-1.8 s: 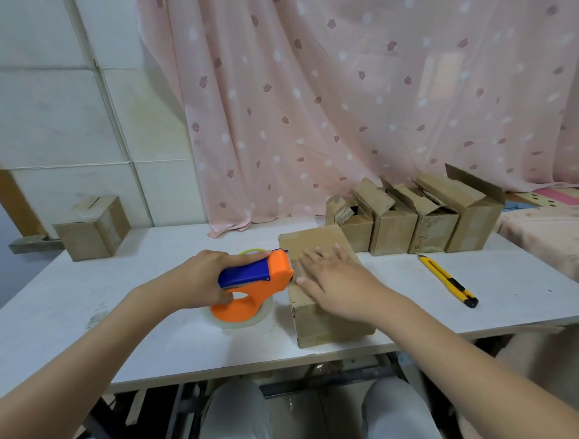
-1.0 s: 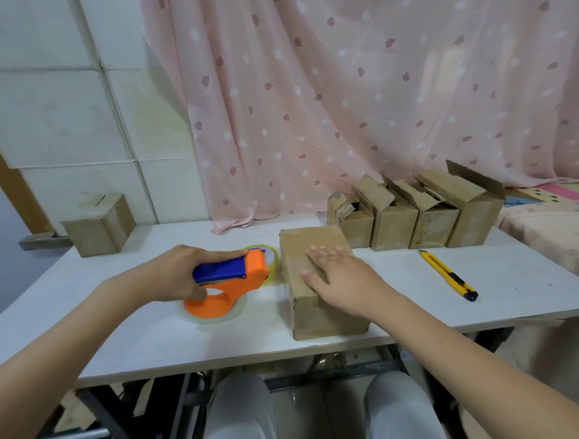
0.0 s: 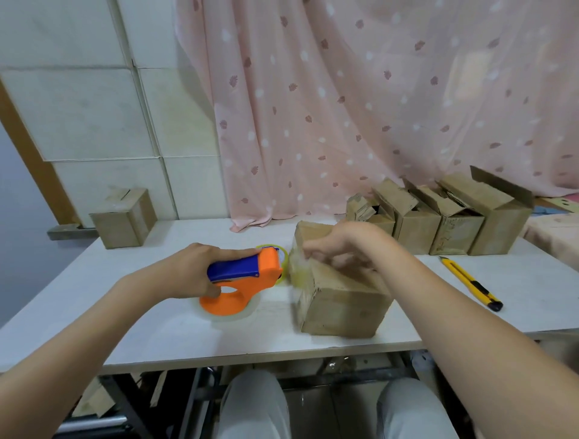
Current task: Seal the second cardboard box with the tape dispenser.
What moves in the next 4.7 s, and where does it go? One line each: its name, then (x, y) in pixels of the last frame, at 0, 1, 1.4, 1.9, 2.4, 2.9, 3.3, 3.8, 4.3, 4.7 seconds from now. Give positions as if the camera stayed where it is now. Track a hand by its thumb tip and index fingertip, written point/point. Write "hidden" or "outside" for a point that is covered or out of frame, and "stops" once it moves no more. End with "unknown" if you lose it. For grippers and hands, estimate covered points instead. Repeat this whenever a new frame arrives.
orange and blue tape dispenser: (237, 286) (278, 279) (279, 276) (252, 283) (256, 284) (265, 283) (275, 283) (278, 283) (275, 281) (240, 286)
medium cardboard box: (340, 285) (355, 279) (358, 282) (357, 283) (356, 284) (355, 275) (358, 281) (354, 283) (353, 285) (349, 285)
left hand: (222, 284)/(261, 246) (266, 279)/(302, 239) (268, 277)/(302, 237) (239, 282)/(273, 247) (245, 278)/(280, 242) (252, 285)/(284, 242) (265, 277)/(299, 240) (270, 278)/(304, 240) (263, 280)/(300, 242) (226, 285)/(263, 247)
right hand: (304, 251)/(329, 258) (372, 242)/(367, 256) (337, 250)/(335, 232) (334, 243)/(337, 254) (324, 250)/(345, 232) (348, 241)/(363, 243) (377, 248)/(371, 263) (375, 253)/(369, 261) (324, 271)/(329, 245) (322, 273)/(328, 248)

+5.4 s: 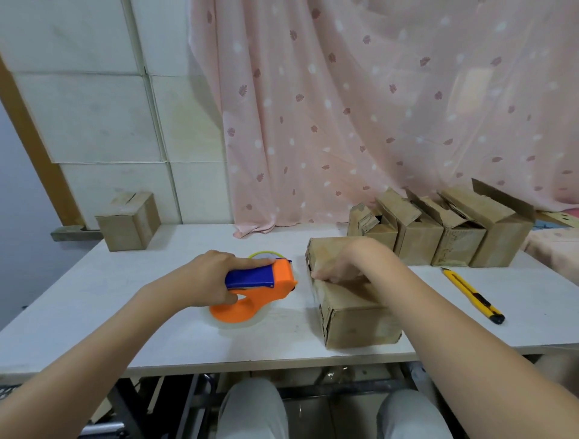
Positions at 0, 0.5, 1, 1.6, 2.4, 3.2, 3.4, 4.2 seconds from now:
orange and blue tape dispenser: (250, 293) (259, 290) (270, 289) (288, 285) (223, 294) (235, 285) (245, 279) (208, 286)
medium cardboard box: (355, 295) (356, 289) (352, 283) (358, 292) stops
left hand: (243, 287)/(275, 251) (245, 289)/(280, 248) (257, 289)/(289, 248) (281, 286)/(307, 243) (207, 287)/(249, 253) (240, 255)/(278, 262) (248, 251)/(276, 265) (198, 277)/(181, 281)
right hand: (309, 282)/(342, 278) (326, 260)/(348, 267) (353, 249)/(353, 262) (328, 259)/(328, 247) (331, 269)/(328, 244) (331, 267)/(328, 243) (330, 269)/(329, 246) (347, 259)/(331, 242)

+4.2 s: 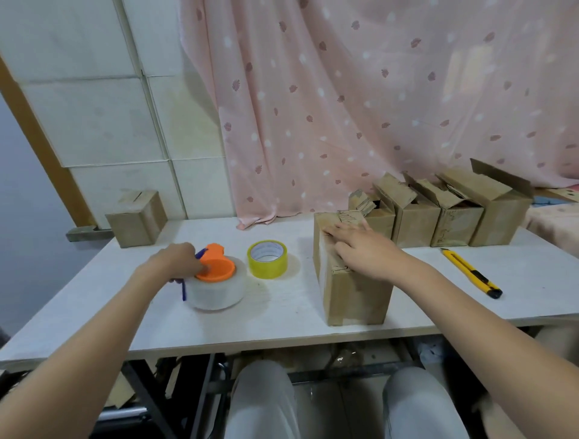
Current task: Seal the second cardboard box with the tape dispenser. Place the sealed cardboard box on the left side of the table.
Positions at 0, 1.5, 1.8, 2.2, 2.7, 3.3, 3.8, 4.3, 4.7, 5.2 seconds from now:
medium cardboard box: (353, 272) (343, 251) (274, 212) (179, 191) (174, 231) (168, 222) (168, 221) (164, 219) stops
left hand: (203, 266)/(187, 270) (331, 235)/(316, 246) (258, 197)/(247, 209) (167, 174)/(162, 183) (156, 211)/(158, 221) (145, 199)/(142, 191) (141, 196)/(150, 194) (195, 192)/(194, 185) (285, 221)/(280, 215) (349, 240)/(340, 235)
right hand: (341, 241)/(326, 226) (336, 203)/(353, 223) (272, 162)/(283, 184) (190, 151)/(196, 166) (184, 200)/(189, 214) (182, 195)/(184, 202) (175, 186)/(186, 200) (221, 210)/(229, 197) (303, 226)/(311, 212) (373, 243)/(379, 234)

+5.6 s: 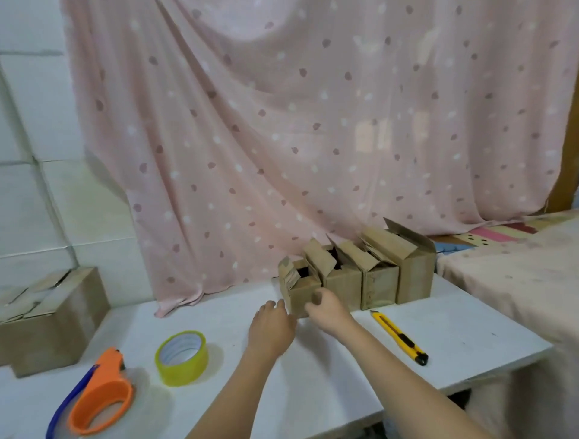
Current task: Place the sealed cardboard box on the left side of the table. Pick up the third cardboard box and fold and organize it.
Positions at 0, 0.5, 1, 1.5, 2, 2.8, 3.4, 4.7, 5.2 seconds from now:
small printed cardboard box: (299, 287) (302, 288) (278, 331) (277, 353) (276, 345) (281, 347) (280, 346) (284, 340) (283, 340)
left hand: (290, 311)/(283, 307) (294, 300)/(283, 274) (276, 337)/(259, 311) (262, 356)/(253, 322) (274, 346)/(253, 307) (272, 335)/(261, 312) (277, 341)/(257, 320) (275, 338)/(262, 323) (276, 338)/(264, 320)
right hand: (309, 305)/(313, 292) (316, 301)/(315, 284) (304, 332)/(287, 306) (274, 318)/(288, 283) (273, 316)/(298, 313) (272, 306)/(267, 305) (276, 331)/(277, 320) (280, 330)/(277, 318) (278, 332)/(272, 317)

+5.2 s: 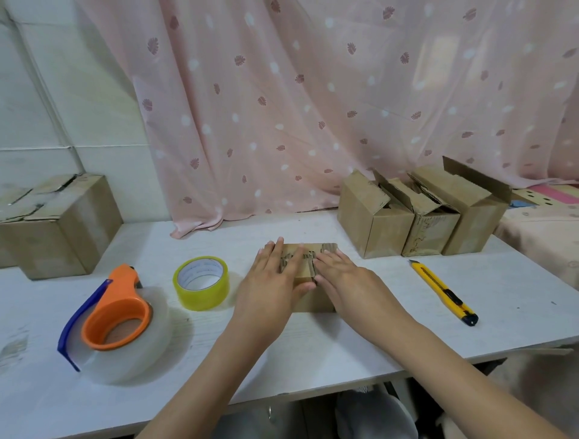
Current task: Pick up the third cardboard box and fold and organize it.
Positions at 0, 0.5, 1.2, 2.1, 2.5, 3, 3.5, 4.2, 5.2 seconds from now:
orange and blue tape dispenser: (118, 323) (118, 323) (118, 323) (118, 323) (118, 323) (118, 323) (118, 323) (119, 326) (207, 260)
small printed cardboard box: (305, 278) (303, 277) (306, 277) (309, 281) (311, 279) (313, 280) (314, 287) (303, 291) (327, 302)
left hand: (310, 278)/(294, 256) (307, 284)/(286, 249) (301, 289)/(308, 269) (306, 296)/(309, 252) (306, 296)/(306, 251) (313, 285)/(307, 250) (300, 286)/(308, 252) (150, 286)/(137, 265) (215, 243)/(198, 217)
right hand: (314, 272)/(307, 255) (324, 313)/(312, 273) (329, 247)/(322, 231) (325, 301)/(314, 263) (319, 294)/(312, 269) (327, 258)/(319, 242) (323, 266)/(338, 265) (287, 312)/(290, 259) (297, 319)/(309, 266)

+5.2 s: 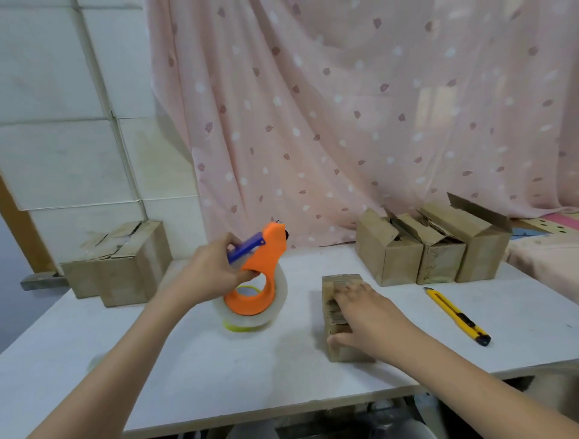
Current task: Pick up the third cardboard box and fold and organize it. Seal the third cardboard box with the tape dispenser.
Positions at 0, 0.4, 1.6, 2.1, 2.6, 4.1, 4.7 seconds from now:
orange and blue tape dispenser: (254, 282) (286, 279) (293, 275) (277, 294) (283, 302) (292, 321) (285, 320)
left hand: (258, 271)/(244, 251) (288, 278)/(282, 249) (270, 270)/(290, 239) (251, 289)/(271, 262) (256, 297)/(299, 260) (281, 301)/(314, 274) (276, 302)/(310, 272)
right hand: (324, 333)/(331, 290) (347, 247)/(346, 262) (337, 259)/(337, 261) (391, 271)/(393, 273) (394, 284)/(395, 286) (333, 321)/(337, 290) (335, 312)/(344, 311)

